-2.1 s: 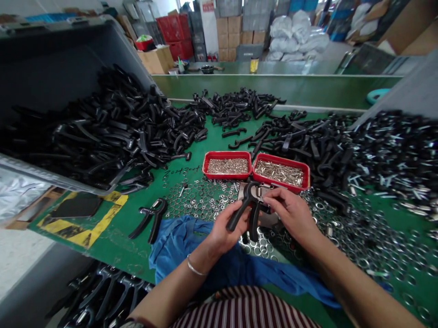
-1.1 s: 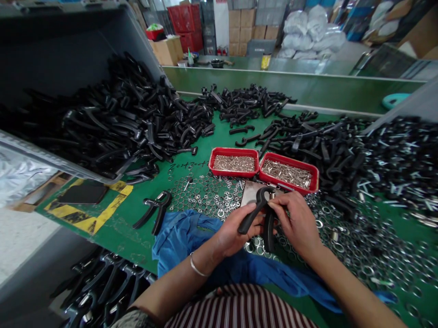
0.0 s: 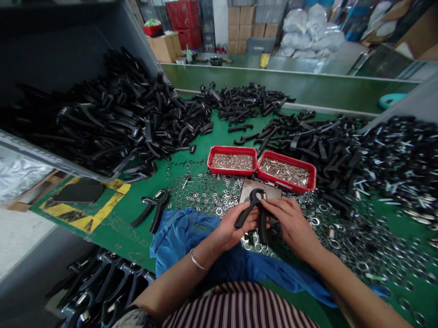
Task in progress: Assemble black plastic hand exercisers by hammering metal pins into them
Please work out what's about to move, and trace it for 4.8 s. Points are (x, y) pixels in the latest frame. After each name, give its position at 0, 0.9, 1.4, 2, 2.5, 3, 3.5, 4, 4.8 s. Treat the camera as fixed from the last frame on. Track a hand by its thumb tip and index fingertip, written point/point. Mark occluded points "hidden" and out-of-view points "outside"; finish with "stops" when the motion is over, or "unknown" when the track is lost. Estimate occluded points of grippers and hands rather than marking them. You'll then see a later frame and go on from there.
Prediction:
black hand exerciser: (255, 211) (257, 198) (258, 196) (265, 206) stops
wooden-handled hammer: hidden (298, 209) (294, 222) (319, 260) stops
left hand: (250, 202)/(263, 205) (262, 207)/(254, 197) (262, 205)/(256, 197) (262, 210)/(254, 195) (229, 162)/(231, 164) (227, 160)/(223, 163) (231, 158)/(229, 158) (248, 186)/(247, 187) (262, 202)/(259, 199)
right hand: (279, 213)/(262, 200) (291, 212)/(286, 195) (283, 214)/(276, 201) (305, 241)/(303, 227) (248, 166)/(249, 170) (239, 160)/(240, 159) (240, 155)/(240, 155) (287, 201)/(288, 204) (280, 214)/(281, 217)

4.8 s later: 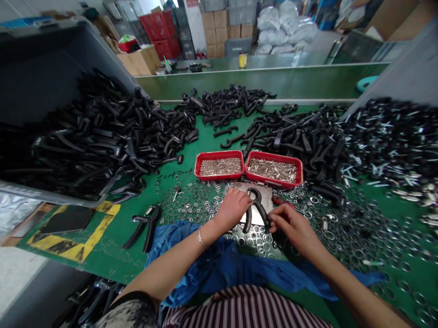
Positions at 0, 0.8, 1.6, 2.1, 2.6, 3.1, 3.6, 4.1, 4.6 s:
wooden-handled hammer: (309, 257) (309, 257) (309, 257) (315, 258) (313, 239) (272, 216) (295, 238) stops
left hand: (253, 204)/(250, 202) (249, 203)/(248, 202) (243, 205)/(245, 200) (217, 169)/(218, 168) (211, 166)/(211, 166) (216, 167)/(217, 167) (248, 186)/(249, 188) (252, 186)/(252, 188) (254, 190)/(252, 190)
right hand: (270, 214)/(273, 217) (252, 202)/(251, 203) (251, 205)/(251, 204) (301, 240)/(301, 234) (305, 238)/(304, 236) (265, 210)/(269, 221) (287, 206)/(280, 219) (295, 210)/(285, 219) (286, 213)/(281, 214)

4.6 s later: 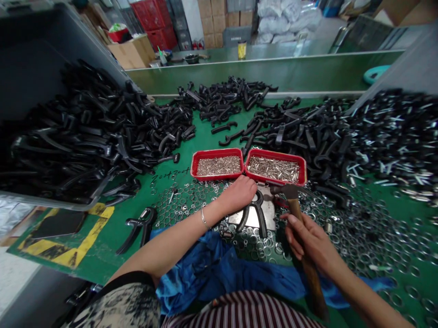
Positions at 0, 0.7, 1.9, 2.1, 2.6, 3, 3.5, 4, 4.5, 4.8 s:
black hand exerciser: (253, 212) (256, 207) (144, 223) (143, 227) stops
wooden-handled hammer: (304, 248) (289, 196) (294, 267) (296, 290) stops
black T-shaped exerciser handle: hidden hidden hidden (103, 201) (113, 189) (146, 178) (188, 182) (193, 199) (205, 207) (183, 207)
left hand: (254, 191)/(253, 191) (253, 210)/(252, 206) (136, 230)/(132, 230) (142, 215)/(138, 214) (118, 196)/(119, 192) (152, 184)/(152, 177) (186, 187)/(188, 186) (202, 192)/(206, 186) (219, 207)/(221, 198) (196, 202)/(197, 197)
right hand: (289, 218)/(283, 218) (272, 192)/(274, 199) unknown

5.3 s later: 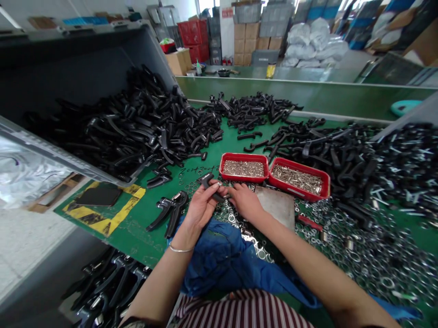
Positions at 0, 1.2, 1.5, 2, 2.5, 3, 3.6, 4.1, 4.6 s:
black T-shaped exerciser handle: (211, 187) (274, 209) (270, 211) (266, 206) (279, 232) (270, 205) (273, 205) (275, 203) (281, 204)
silver metal spring sleeve: hidden (284, 215) (282, 216) (300, 210) (281, 220) (262, 183) (262, 187) (268, 193) (274, 196)
left hand: (219, 187)/(216, 183) (282, 217)/(278, 214) (279, 220)/(276, 216) (269, 214)/(268, 197) (289, 234)/(286, 226) (272, 186)/(272, 190) (273, 189)/(276, 195) (278, 196)/(280, 197) (282, 198)/(283, 199)
right hand: (232, 197)/(229, 196) (289, 210)/(291, 217) (287, 213)/(285, 214) (295, 211)/(299, 209) (282, 214)/(284, 216) (310, 214)/(311, 218) (303, 213)/(306, 214) (295, 206)/(290, 203) (283, 210)/(286, 209)

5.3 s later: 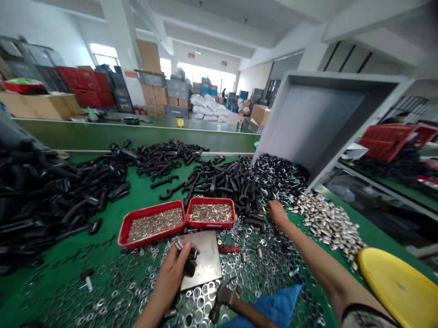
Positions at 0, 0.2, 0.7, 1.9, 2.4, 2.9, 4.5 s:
black T-shaped exerciser handle: (190, 263) (177, 265) (184, 277) (183, 281) (184, 276) (184, 286) (193, 271)
silver metal spring sleeve: (179, 245) (162, 244) (175, 249) (171, 265) (172, 265) (172, 278) (191, 251)
black-knobbed adjusting screw: hidden (267, 208) (196, 262) (191, 266) (191, 269) (190, 279) (196, 274)
left hand: (188, 244)/(193, 247) (179, 241)/(183, 243) (190, 253)/(191, 248) (186, 262)/(187, 260) (184, 266)/(185, 264) (184, 272)/(186, 269) (196, 256)/(196, 258)
right hand: (265, 205)/(267, 200) (260, 209)/(259, 209) (202, 268)/(200, 264) (195, 263)/(194, 286) (189, 280)/(186, 289) (192, 277)/(188, 291) (196, 273)/(196, 284)

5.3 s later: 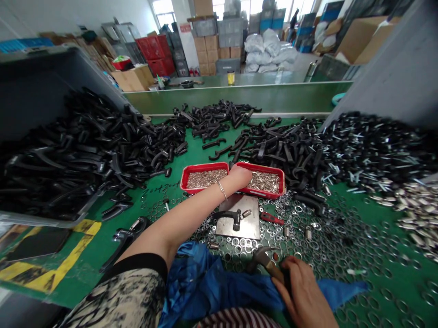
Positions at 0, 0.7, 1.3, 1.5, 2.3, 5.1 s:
wooden-handled hammer: (285, 284) (303, 254) (290, 263) (290, 262) (278, 241) (301, 255)
black T-shaped exerciser handle: (229, 218) (229, 218) (233, 222) (233, 223) (232, 222) (224, 250)
left hand: (255, 177)/(251, 173) (232, 193)/(236, 193) (241, 209)/(235, 209) (241, 209)/(236, 209) (237, 235)/(238, 200) (233, 217)/(242, 223)
right hand: (275, 278)/(277, 266) (287, 242)/(289, 233) (275, 239)/(276, 252) (275, 238)/(274, 250) (267, 233)/(268, 238) (249, 221)/(254, 231)

